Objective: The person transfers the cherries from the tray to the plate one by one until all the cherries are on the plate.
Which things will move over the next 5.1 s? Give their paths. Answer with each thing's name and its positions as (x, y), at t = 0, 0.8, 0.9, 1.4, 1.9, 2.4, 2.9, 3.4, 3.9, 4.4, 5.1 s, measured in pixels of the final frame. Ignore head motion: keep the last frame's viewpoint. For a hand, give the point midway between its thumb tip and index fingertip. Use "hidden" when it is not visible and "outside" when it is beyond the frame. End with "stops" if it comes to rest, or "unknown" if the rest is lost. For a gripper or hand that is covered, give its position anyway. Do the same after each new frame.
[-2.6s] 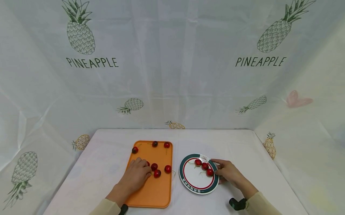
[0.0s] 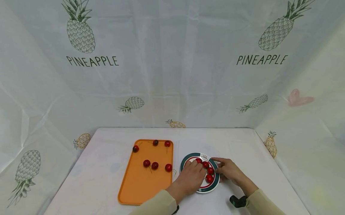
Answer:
left hand: (205, 180) (209, 181) (208, 180) (191, 169) (159, 166) (151, 168) (139, 166) (139, 170) stops

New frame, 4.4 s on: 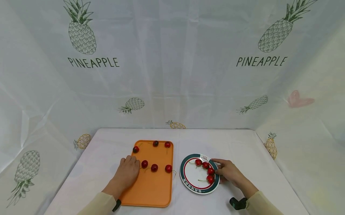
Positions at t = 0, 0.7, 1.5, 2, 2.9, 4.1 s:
dark red cherry: (144, 164) (145, 165) (151, 160) (174, 160) (191, 159) (193, 161)
left hand: (136, 170) (136, 171) (140, 164) (163, 162) (182, 163) (191, 166)

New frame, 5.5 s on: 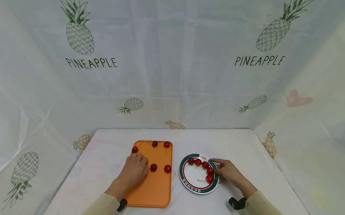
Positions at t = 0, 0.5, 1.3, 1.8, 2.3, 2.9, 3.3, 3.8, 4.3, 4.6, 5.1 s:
dark red cherry: (153, 167) (153, 167) (153, 169) (154, 168) (164, 163) (185, 164) (197, 170) (201, 171) stops
left hand: (147, 168) (145, 172) (145, 172) (146, 170) (155, 165) (177, 165) (190, 170) (195, 172) stops

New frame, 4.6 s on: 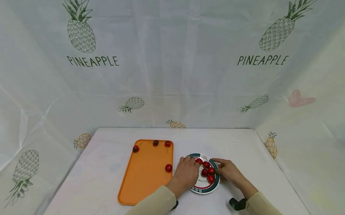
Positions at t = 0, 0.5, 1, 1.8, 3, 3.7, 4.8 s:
left hand: (198, 173) (198, 172) (198, 169) (164, 159) (170, 179) (168, 178) (160, 178)

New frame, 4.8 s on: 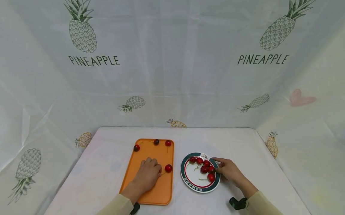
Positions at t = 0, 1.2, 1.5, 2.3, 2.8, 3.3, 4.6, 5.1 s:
bright red cherry: (168, 168) (178, 161) (188, 163) (193, 166) stops
left hand: (161, 177) (171, 167) (180, 169) (187, 173) (186, 169) (174, 152) (163, 150) (162, 151)

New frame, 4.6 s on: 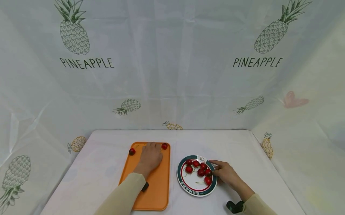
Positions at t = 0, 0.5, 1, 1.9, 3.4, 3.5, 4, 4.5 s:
red cherry: (164, 146) (164, 146) (164, 146) (164, 146) (165, 148) (166, 148) (177, 159) (191, 175)
left hand: (159, 152) (158, 154) (159, 153) (160, 154) (157, 153) (158, 154) (170, 165) (182, 180)

